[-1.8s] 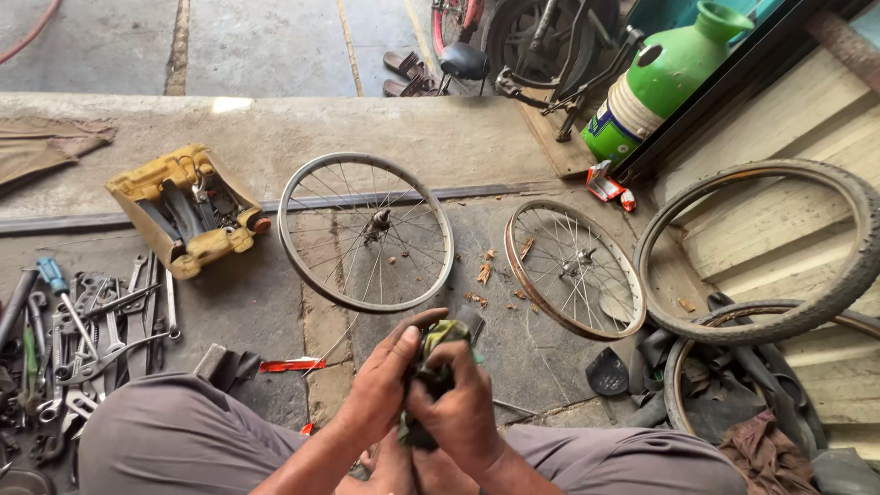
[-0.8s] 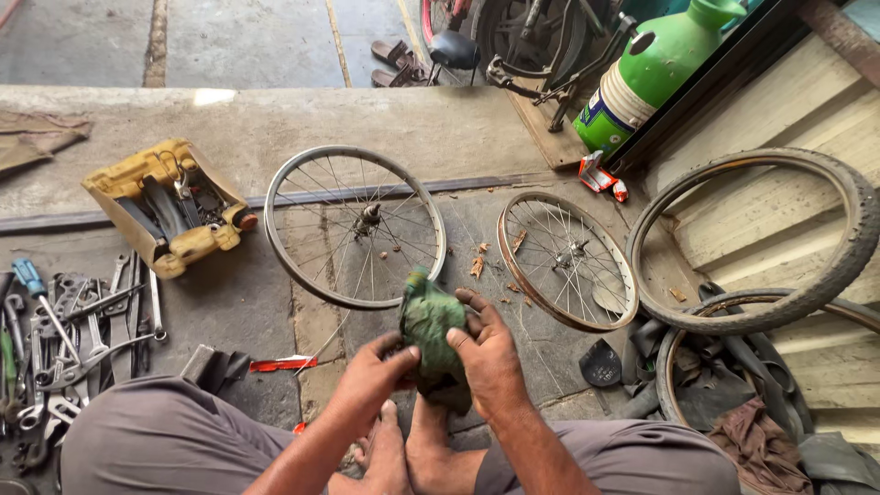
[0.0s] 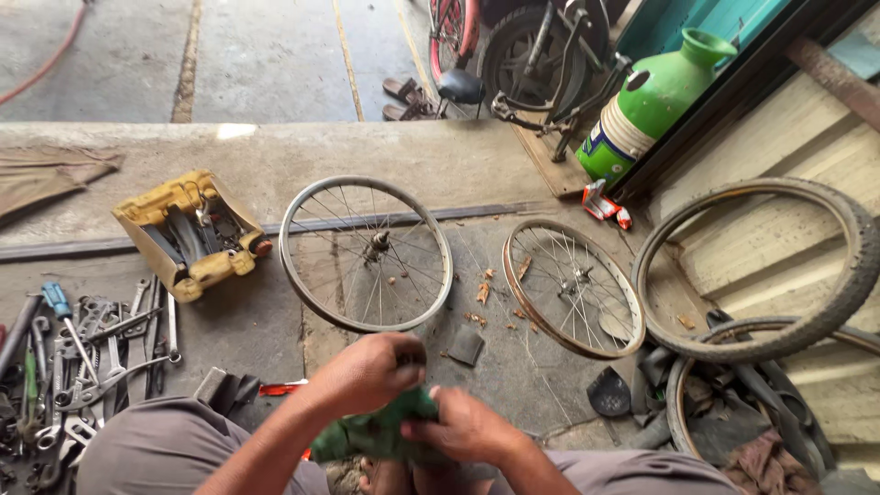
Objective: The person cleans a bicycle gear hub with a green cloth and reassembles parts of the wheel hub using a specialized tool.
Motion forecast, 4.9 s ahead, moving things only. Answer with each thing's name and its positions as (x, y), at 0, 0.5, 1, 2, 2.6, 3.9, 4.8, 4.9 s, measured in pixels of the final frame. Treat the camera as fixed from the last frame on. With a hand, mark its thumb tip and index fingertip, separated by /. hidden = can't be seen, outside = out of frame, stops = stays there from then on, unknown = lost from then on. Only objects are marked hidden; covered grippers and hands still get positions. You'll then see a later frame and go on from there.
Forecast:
green cloth: (382, 429) (406, 348) (433, 375) (404, 399) (404, 406) (423, 330) (409, 405) (407, 408)
toothed metal freewheel gear: (408, 357) (388, 364) (387, 364) (384, 364) (398, 374) (379, 365) (373, 375) (372, 377)
left hand: (420, 369)/(415, 362) (384, 343)/(412, 340) (411, 352)/(430, 349) (367, 326)/(413, 328) (396, 352)/(428, 345) (366, 351)/(383, 322) (361, 354)/(379, 331) (362, 355)/(378, 334)
right hand: (411, 426)/(411, 408) (399, 404)/(390, 378) (414, 388)/(414, 375) (412, 385)/(407, 358) (402, 390)/(414, 359) (412, 381)/(401, 359) (414, 392)/(402, 352) (412, 401)/(403, 359)

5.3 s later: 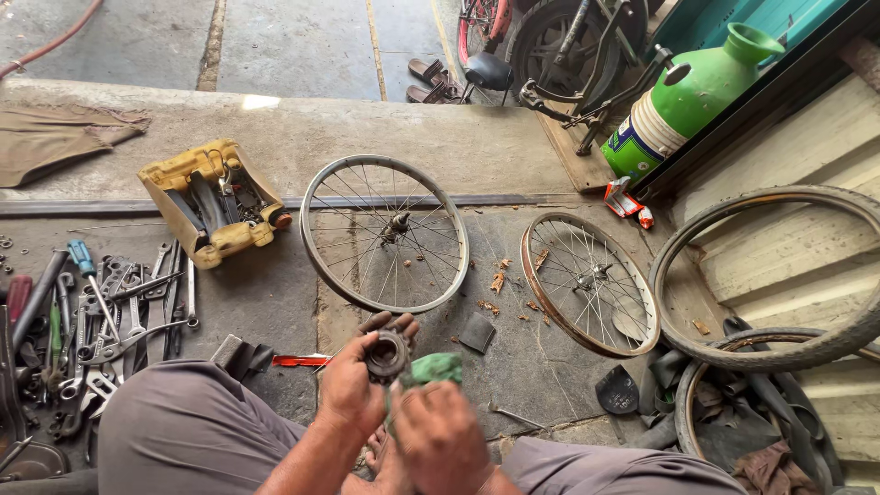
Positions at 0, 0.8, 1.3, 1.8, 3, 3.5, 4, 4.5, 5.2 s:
green cloth: (429, 377) (437, 353) (429, 355) (429, 349) (414, 345) (446, 348) (434, 356) (421, 356) (414, 381)
toothed metal freewheel gear: (385, 353) (397, 353) hidden hidden hidden hidden (372, 345) (402, 351) (404, 351)
left hand: (373, 335)/(388, 316) (380, 321)/(420, 313) (409, 339)/(433, 324) (403, 332)/(421, 307) (398, 330)/(426, 323) (421, 357)/(418, 340) (364, 339)/(373, 317) (379, 331)/(424, 329) (405, 345)/(424, 331)
right hand: (409, 413)/(402, 376) (413, 401)/(403, 387) (417, 393)/(418, 384) (428, 360)/(436, 334) (428, 335)/(424, 322) (416, 327)/(414, 310) (448, 350)/(449, 334) (406, 384)/(408, 372) (431, 342)/(431, 340)

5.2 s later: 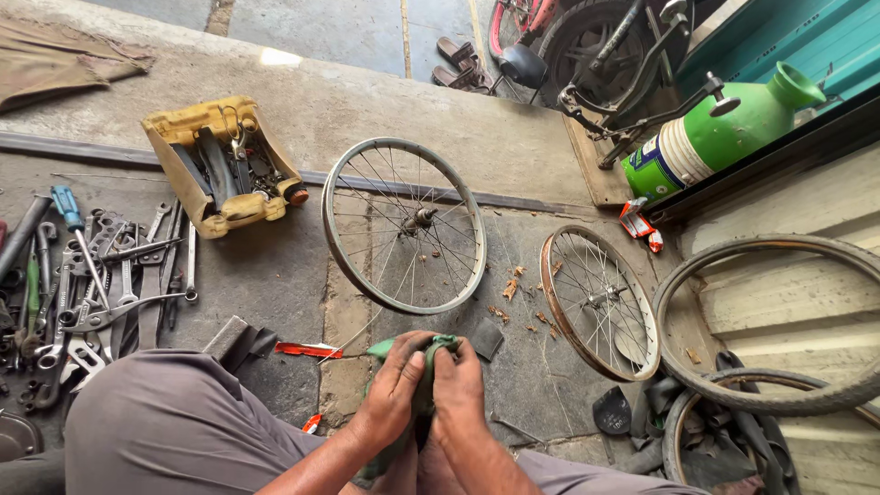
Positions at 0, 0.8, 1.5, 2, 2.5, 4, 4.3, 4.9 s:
green cloth: (413, 385) (435, 355) (415, 346) (402, 355) (379, 378) stops
toothed metal freewheel gear: (408, 355) (408, 353) (418, 342) (362, 317) (296, 295) (340, 292) (349, 293) (357, 295)
thin bent metal spoke: (353, 337) (353, 337) (353, 337) hidden hidden (397, 300) (413, 287) (407, 311)
left hand: (414, 351)/(433, 337) (405, 364)/(417, 339) (407, 357)/(420, 324) (348, 312)/(363, 301) (285, 287)/(278, 276) (327, 292)/(336, 277) (341, 296)/(345, 281) (348, 297)/(355, 284)
right hand: (435, 347)/(434, 345) (449, 341)/(446, 328) (424, 353)/(422, 353) (402, 388)/(396, 375) (375, 342)/(373, 336) (426, 301)/(417, 304) (400, 301)/(404, 301) (393, 301)/(390, 297)

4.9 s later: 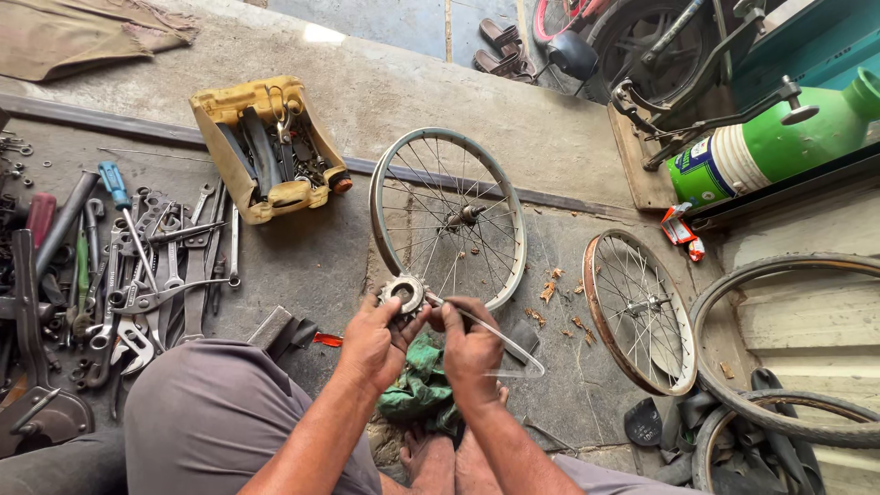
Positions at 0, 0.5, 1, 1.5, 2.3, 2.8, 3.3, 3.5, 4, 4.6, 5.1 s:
toothed metal freewheel gear: (403, 296) (406, 301) (399, 302) (404, 310) (414, 319) (421, 323) (421, 327) (427, 334) stops
thin bent metal spoke: (495, 334) (486, 311) (501, 313) (506, 308) (521, 317) (529, 308) (530, 317) (527, 314) (533, 322) (531, 320) (534, 329)
left hand: (395, 297)/(400, 283) (395, 303)/(400, 287) (397, 303)/(397, 284) (405, 315)/(407, 288) (422, 312)/(416, 294) (426, 312)/(433, 301) (428, 315)/(434, 307) (435, 326)/(437, 313) (435, 325)/(435, 308) (441, 336)/(440, 317) (436, 327)/(435, 309)
right hand: (443, 306)/(441, 301) (446, 302)/(443, 301) (448, 302)/(445, 302) (452, 301)/(450, 303) (468, 311)/(464, 312) (469, 309)/(467, 310) (466, 314)/(464, 314) (466, 316)/(465, 315) stops

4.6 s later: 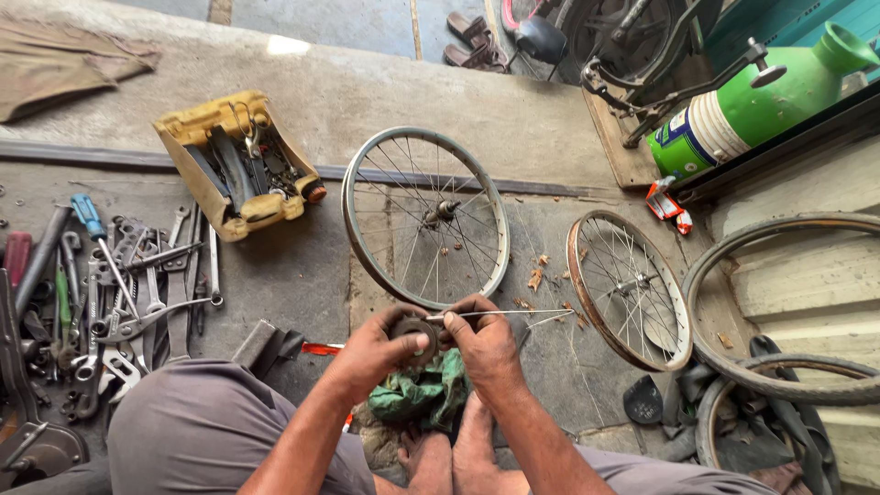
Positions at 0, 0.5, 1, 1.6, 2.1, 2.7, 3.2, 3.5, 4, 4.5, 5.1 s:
green cloth: (419, 391) (419, 391) (419, 391) (419, 391) (419, 391) (419, 391) (419, 391) (431, 371) (460, 362) (405, 324) (397, 358)
toothed metal freewheel gear: (414, 340) (410, 335) (413, 339) (421, 352) (431, 347) (387, 314) (345, 333) (351, 319) (372, 321) hidden hidden
thin bent metal spoke: (509, 312) (512, 321) (507, 321) (525, 322) hidden hidden hidden hidden hidden (311, 322) (311, 322)
left hand: (423, 337)/(422, 318) (417, 328)/(416, 310) (422, 334)/(422, 310) (432, 355)/(431, 324) (433, 340)/(441, 324) (395, 314)/(398, 297) (344, 338)/(346, 323) (358, 307)/(353, 298) (342, 291)/(380, 288) (373, 296)/(404, 285) (391, 313)/(418, 298)
right hand: (449, 317)/(448, 316) (451, 318)/(449, 318) (453, 320)/(451, 320) (468, 312)/(468, 315) (461, 354)/(466, 330) (540, 329)/(542, 315) (463, 354)/(483, 357) (454, 337)/(458, 329) (482, 332)/(489, 334) (394, 360)/(383, 337) (428, 389)/(418, 351)

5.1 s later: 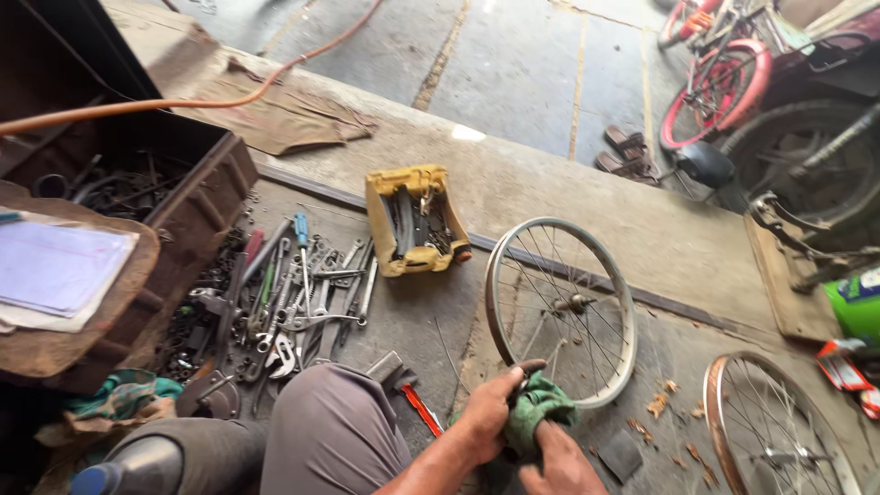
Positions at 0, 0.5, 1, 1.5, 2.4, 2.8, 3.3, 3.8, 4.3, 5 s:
green cloth: (538, 410) (532, 406) (530, 407) (534, 413) (534, 418) (511, 408) (515, 405) (521, 404) (525, 404) (572, 437)
toothed metal freewheel gear: hidden hidden hidden hidden hidden hidden hidden (543, 408) (548, 399) (510, 369)
left hand: (518, 370)/(545, 365) (530, 377)/(559, 374) (538, 388)/(562, 380) (539, 394)/(562, 386) (524, 379)/(547, 384) (518, 384)/(534, 399) (524, 389)/(529, 393) (543, 418)/(545, 402) (545, 413)/(551, 391) (498, 364)/(510, 354)
right hand: (532, 459)/(529, 416) (527, 434)/(533, 406) (554, 397)/(555, 390) (546, 415)/(555, 398) (562, 407)/(560, 395) (530, 421)/(527, 401) (519, 416)/(537, 397) (546, 416)/(560, 402) (544, 412)/(566, 401) (588, 414)/(576, 404)

